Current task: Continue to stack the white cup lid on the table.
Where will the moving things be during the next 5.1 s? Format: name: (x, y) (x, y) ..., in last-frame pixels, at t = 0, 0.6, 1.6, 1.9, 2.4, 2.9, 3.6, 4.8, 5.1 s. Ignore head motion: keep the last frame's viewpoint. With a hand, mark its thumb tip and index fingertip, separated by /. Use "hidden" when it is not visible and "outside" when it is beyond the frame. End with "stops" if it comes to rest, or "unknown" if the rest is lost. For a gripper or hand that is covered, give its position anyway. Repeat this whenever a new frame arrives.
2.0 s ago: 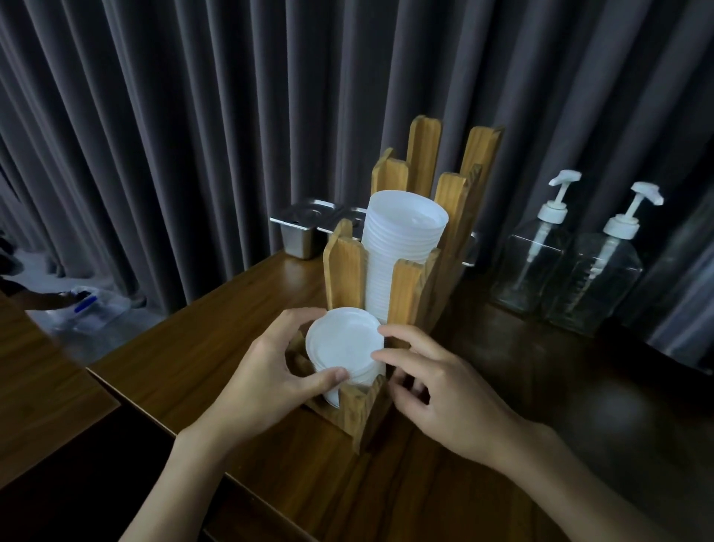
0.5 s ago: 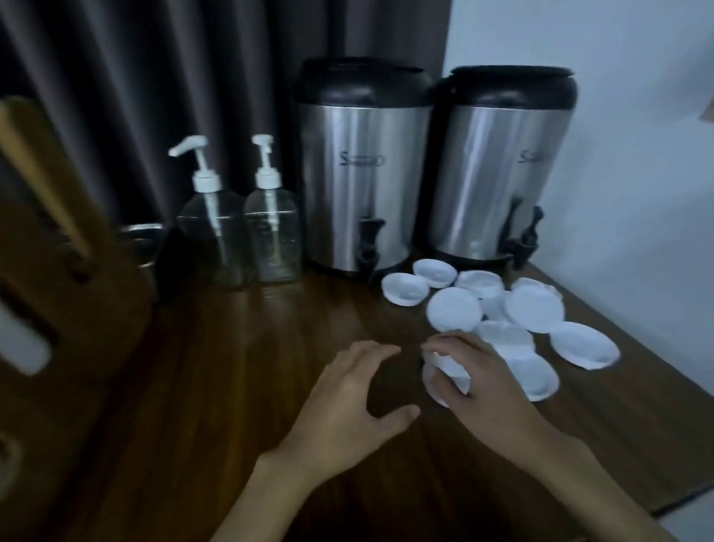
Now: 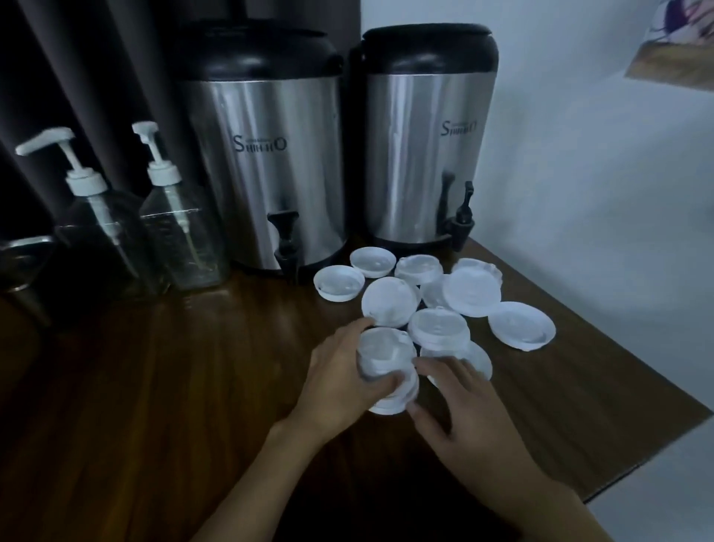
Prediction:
white cup lid: (385, 350) (280, 337) (272, 331) (269, 330) (272, 332) (294, 320) (293, 318) (281, 316) (285, 317)
white cup lid: (393, 394) (348, 367) (302, 321) (285, 335) (289, 339) hidden hidden hidden hidden
white cup lid: (389, 301) (389, 301) (389, 301) (389, 301) (389, 301) (389, 301) (367, 290) (300, 316) (303, 318)
left hand: (409, 378)/(378, 319) (292, 347)/(267, 319) (283, 333)/(268, 298) (282, 331)/(267, 297) (286, 332)/(273, 297) (307, 311)/(295, 283) (302, 312)/(291, 286) (287, 308)/(285, 284) (293, 311)/(290, 284)
right hand: (407, 408)/(408, 369) (321, 391)/(353, 327) (299, 331)/(299, 314) (286, 348)/(273, 329) (286, 358)/(290, 302) (310, 344)/(321, 282) (348, 311)/(370, 259) (294, 339)/(293, 313) (297, 339)/(302, 295)

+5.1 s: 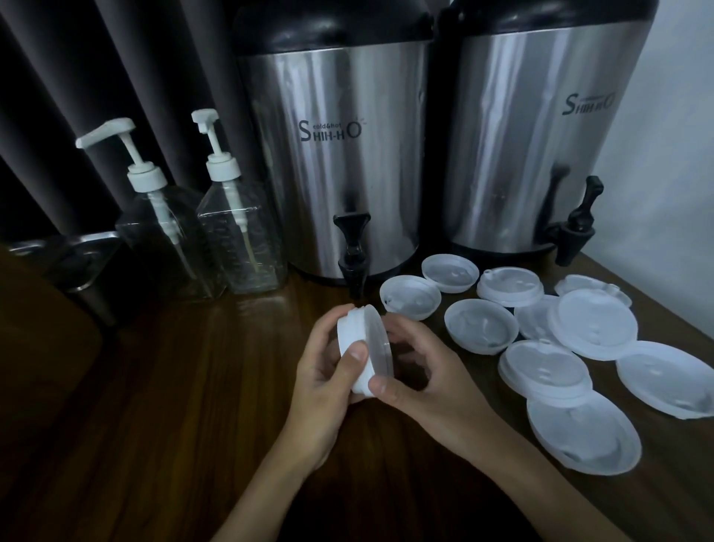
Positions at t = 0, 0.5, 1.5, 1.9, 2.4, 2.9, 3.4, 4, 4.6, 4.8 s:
white cup lid: (354, 350) (360, 356) (355, 350) (353, 350) (354, 351) (356, 354) (363, 357) (371, 362) (343, 350) (340, 350)
white cup lid: (481, 326) (481, 326) (427, 347) (423, 358) (404, 343) (376, 354) hidden hidden hidden hidden
white cup lid: (409, 297) (409, 297) (409, 297) (409, 297) (409, 297) (409, 297) (409, 297) (409, 297) (408, 296) (404, 326)
left hand: (363, 343)/(358, 305) (390, 353)/(368, 308) (382, 353)/(358, 304) (380, 349)/(355, 304) (372, 344)/(361, 305) (378, 345)/(366, 308) (391, 354)/(373, 311) (367, 341)/(378, 314) (366, 340)/(341, 306) (360, 338)/(340, 305)
right hand: (367, 380)/(371, 317) (368, 401)/(382, 307) (399, 364)/(425, 304) (398, 371)/(422, 306) (389, 361)/(417, 308) (371, 380)/(386, 316) (366, 396)/(376, 311) (366, 406)/(378, 318) (382, 336)/(399, 287) (381, 341)/(410, 293)

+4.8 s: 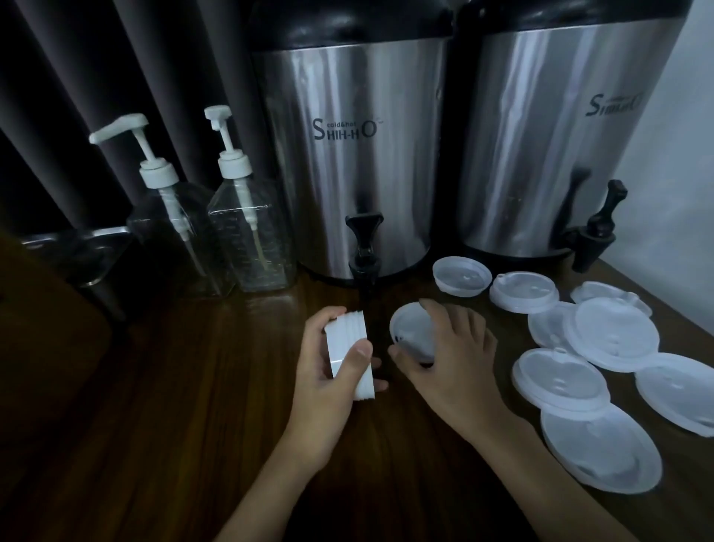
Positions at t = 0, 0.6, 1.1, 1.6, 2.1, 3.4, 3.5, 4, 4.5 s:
white cup lid: (349, 354) (349, 354) (351, 356) (351, 358) (356, 360) (425, 396) (423, 394) (412, 385) (384, 366)
white cup lid: (415, 331) (423, 335) (378, 354) (376, 358) (373, 361) hidden hidden hidden hidden
white cup lid: (560, 382) (560, 382) (560, 382) (560, 382) (560, 382) (551, 379) (542, 381) (522, 350) (458, 353)
left hand: (370, 342)/(350, 308) (368, 343)/(351, 308) (368, 346)/(356, 312) (368, 342)/(359, 311) (373, 350)/(363, 315) (460, 404)/(428, 342) (457, 404)/(425, 339) (444, 390)/(413, 334) (400, 360)/(382, 320)
right hand: (390, 344)/(421, 296) (396, 353)/(431, 295) (376, 375)/(392, 305) (375, 383)/(375, 325) (373, 402)/(385, 306) (525, 385)/(554, 346) (517, 390)/(540, 355) (484, 373)/(532, 317) (435, 366)/(470, 310)

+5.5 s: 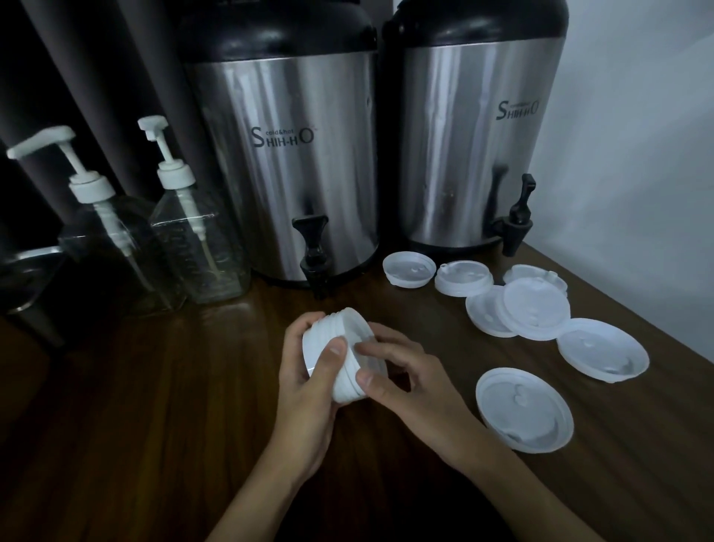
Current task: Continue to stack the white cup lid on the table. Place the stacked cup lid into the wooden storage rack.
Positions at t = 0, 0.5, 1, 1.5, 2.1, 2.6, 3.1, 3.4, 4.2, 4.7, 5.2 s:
white cup lid: (334, 354) (338, 360) (333, 363) (60, 443) hidden hidden hidden hidden hidden hidden hidden
left hand: (345, 342)/(331, 315) (351, 347)/(339, 317) (347, 348)/(331, 312) (64, 436)/(63, 356) unknown
right hand: (354, 379)/(350, 348) (359, 401)/(368, 316) (354, 401)/(364, 314) (121, 504)/(134, 342) unknown

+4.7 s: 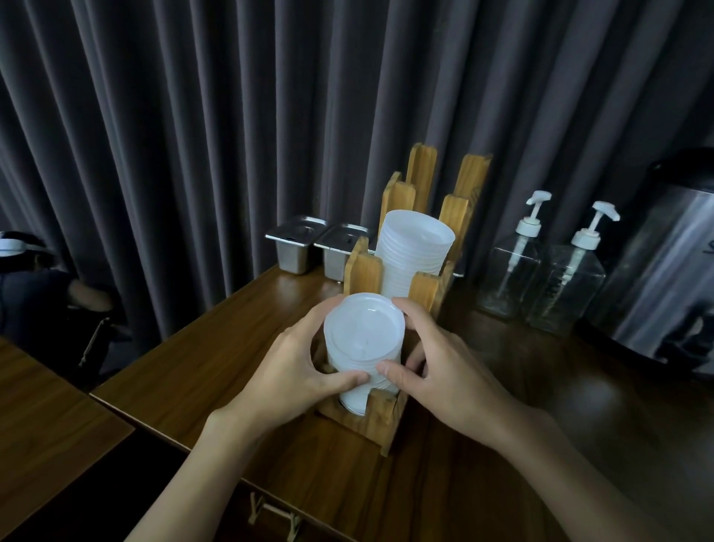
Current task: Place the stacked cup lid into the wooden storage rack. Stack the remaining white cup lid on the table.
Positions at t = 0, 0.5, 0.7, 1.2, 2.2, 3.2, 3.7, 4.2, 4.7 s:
left hand: (374, 375)/(354, 292) (370, 377)/(343, 293) (363, 355)/(348, 299) (376, 362)/(353, 287) outside outside outside outside outside
right hand: (374, 369)/(386, 299) (375, 363)/(389, 301) (382, 358)/(390, 302) (395, 366)/(398, 308) outside outside outside outside outside

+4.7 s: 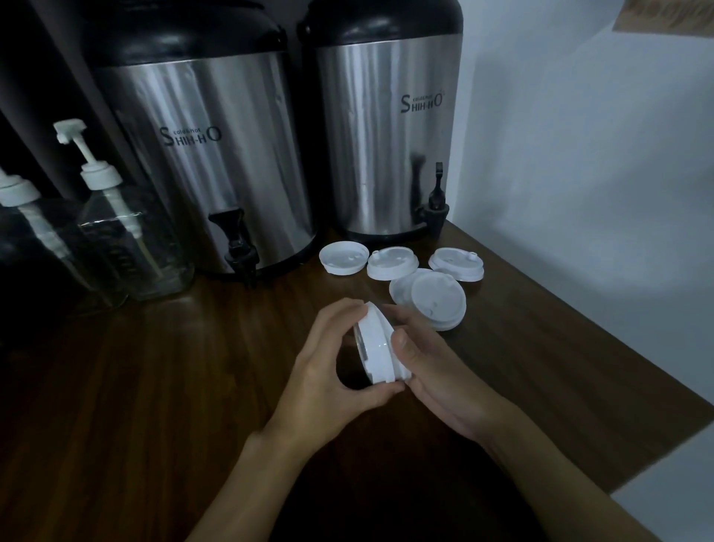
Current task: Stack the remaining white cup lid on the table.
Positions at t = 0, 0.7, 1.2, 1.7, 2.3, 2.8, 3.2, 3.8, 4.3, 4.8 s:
white cup lid: (373, 344) (351, 340) (360, 338) (354, 335) (345, 329) (325, 321) (323, 320) (330, 321) (336, 319) (336, 327)
white cup lid: (387, 341) (362, 332) (367, 334) hidden hidden hidden hidden hidden hidden hidden
white cup lid: (436, 300) (436, 300) (436, 300) (430, 297) (430, 294) (372, 293) (348, 300) (343, 316) (346, 315) (346, 323)
left hand: (400, 382)/(372, 303) (381, 368)/(348, 297) (387, 372)/(355, 298) (382, 368)/(351, 293) (377, 364)/(341, 292) (358, 348)/(319, 286) (354, 342)/(315, 287) (361, 345)/(321, 285) (365, 349)/(326, 284) (368, 357)/(332, 288)
right hand: (388, 340)/(372, 308) (362, 350)/(359, 308) (366, 342)/(359, 304) (392, 311)/(412, 280) (403, 314)/(448, 261) (360, 301)/(380, 264) (353, 316)/(349, 298) (349, 317)/(330, 312) (349, 324)/(339, 297) (350, 326)/(337, 298)

